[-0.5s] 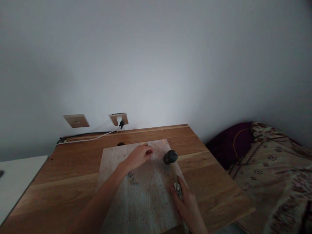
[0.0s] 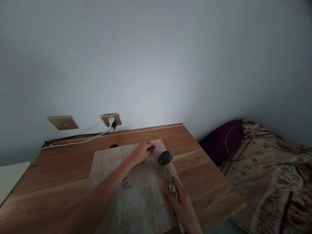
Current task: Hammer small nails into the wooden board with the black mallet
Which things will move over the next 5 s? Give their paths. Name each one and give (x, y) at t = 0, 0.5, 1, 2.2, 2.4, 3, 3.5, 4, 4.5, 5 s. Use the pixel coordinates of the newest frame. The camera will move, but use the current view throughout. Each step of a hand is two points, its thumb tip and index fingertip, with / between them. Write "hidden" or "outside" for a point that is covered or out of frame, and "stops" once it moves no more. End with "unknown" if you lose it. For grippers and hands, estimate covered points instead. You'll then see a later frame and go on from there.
black mallet: (170, 179) (170, 179) (171, 179) (165, 170) (164, 168) (168, 179) (168, 180) (156, 169) (161, 177) (161, 179)
small nail: hidden hidden hidden hidden hidden (141, 149) (147, 151) (143, 150) hidden hidden
left hand: (151, 150)/(156, 149) (150, 151)/(156, 149) (151, 152)/(156, 151) (139, 156)/(144, 150) (131, 163)/(133, 163) (138, 154)/(141, 155) (146, 152)/(149, 152) (139, 155)/(143, 150) (139, 158)/(143, 159) (139, 154)/(142, 154)

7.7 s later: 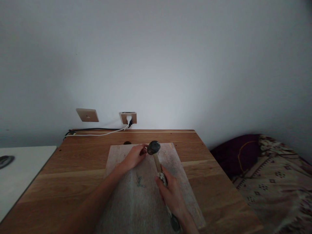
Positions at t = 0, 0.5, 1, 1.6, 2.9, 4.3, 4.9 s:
black mallet: (159, 169) (160, 173) (161, 177) (164, 183) (152, 170) (170, 164) (147, 171)
left hand: (145, 154)/(150, 148) (143, 155)/(149, 148) (138, 179)/(142, 180) (140, 154)/(143, 154) (136, 157)/(139, 150) (135, 155)/(138, 156) (129, 162)/(132, 161)

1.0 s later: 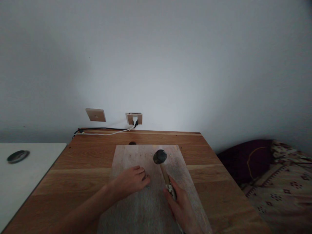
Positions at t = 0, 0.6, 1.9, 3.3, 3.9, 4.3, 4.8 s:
black mallet: (166, 179) (169, 186) (157, 171) (175, 166) (152, 172) (165, 179) (167, 188)
left hand: (143, 180)/(147, 180) (145, 155)/(148, 154) (141, 157)/(144, 151) (140, 155)/(142, 156) (134, 162)/(137, 161) (145, 187)/(145, 187) (132, 155)/(133, 157)
right hand: (164, 187)/(163, 176) (168, 196)/(167, 183) (154, 176)/(153, 166) unknown

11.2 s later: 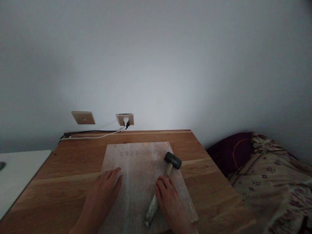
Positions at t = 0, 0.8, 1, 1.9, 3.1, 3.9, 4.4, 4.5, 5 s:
bunch of small nails: hidden hidden hidden hidden hidden (140, 161) (136, 162) (138, 164) (145, 172)
left hand: (118, 178)/(120, 171) (120, 143)/(121, 146) (126, 150)/(124, 153) (133, 154)/(131, 156) (141, 147)/(140, 151) (141, 153)/(143, 151) (139, 153)/(141, 157) (143, 156)/(143, 165) (134, 190)/(138, 182)
right hand: (159, 189)/(153, 190) (162, 139)/(159, 141) (165, 134)/(160, 141) (148, 146)/(151, 152) (148, 144)/(147, 149) (142, 157)/(135, 152) (168, 178)/(165, 174) (173, 183)/(169, 178) (183, 190)/(180, 182)

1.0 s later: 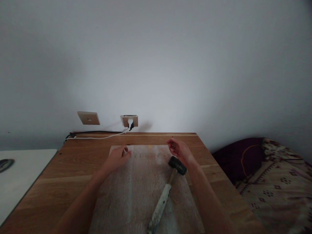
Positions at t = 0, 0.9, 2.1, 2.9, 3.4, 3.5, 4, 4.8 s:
pale wooden board: (144, 187) (144, 187) (144, 187) (144, 187) (144, 187) (144, 187) (144, 188) (111, 185)
bunch of small nails: hidden hidden hidden (144, 164) (140, 165) (141, 167) (148, 175) (148, 175)
left hand: (130, 152)/(128, 155) (136, 156)/(134, 158) (145, 150)/(144, 153) (145, 156)/(148, 154) (143, 156)/(145, 160) (147, 160)/(147, 168) (137, 194)/(141, 186) (50, 222)/(64, 205)
right hand: (170, 138)/(165, 145) (152, 148)/(155, 156) (153, 147)/(151, 152) (146, 161)/(140, 155) (174, 185)/(169, 180) (179, 190)/(174, 185) (189, 198)/(185, 189) (153, 198)/(152, 186)

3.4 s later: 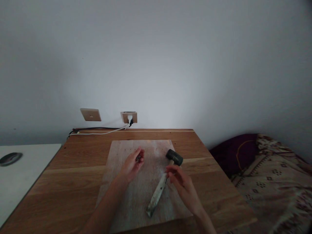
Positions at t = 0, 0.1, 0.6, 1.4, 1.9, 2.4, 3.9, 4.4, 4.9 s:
black mallet: (166, 174) (166, 174) (166, 174) (166, 174) (166, 174) (166, 174) (184, 177) (184, 178) (183, 173)
pale wooden board: (144, 179) (144, 179) (143, 179) (113, 176) (101, 177) (144, 183) (149, 178) stops
bunch of small nails: (139, 158) (140, 160) (147, 168) stops
left hand: (142, 148)/(144, 152) (146, 152)/(145, 160) (137, 182)/(140, 176) (59, 206)/(70, 193) (41, 204)/(51, 193) (101, 195)/(107, 186) (165, 151)/(167, 151) (166, 151)/(170, 151) (167, 152)/(170, 147)
right hand: (170, 173)/(166, 169) (174, 177)/(171, 173) (184, 185)/(181, 178) (151, 186)/(151, 175) (143, 187)/(141, 177) (188, 190)/(188, 181) (184, 185)/(184, 177) (184, 184)/(181, 178) unknown

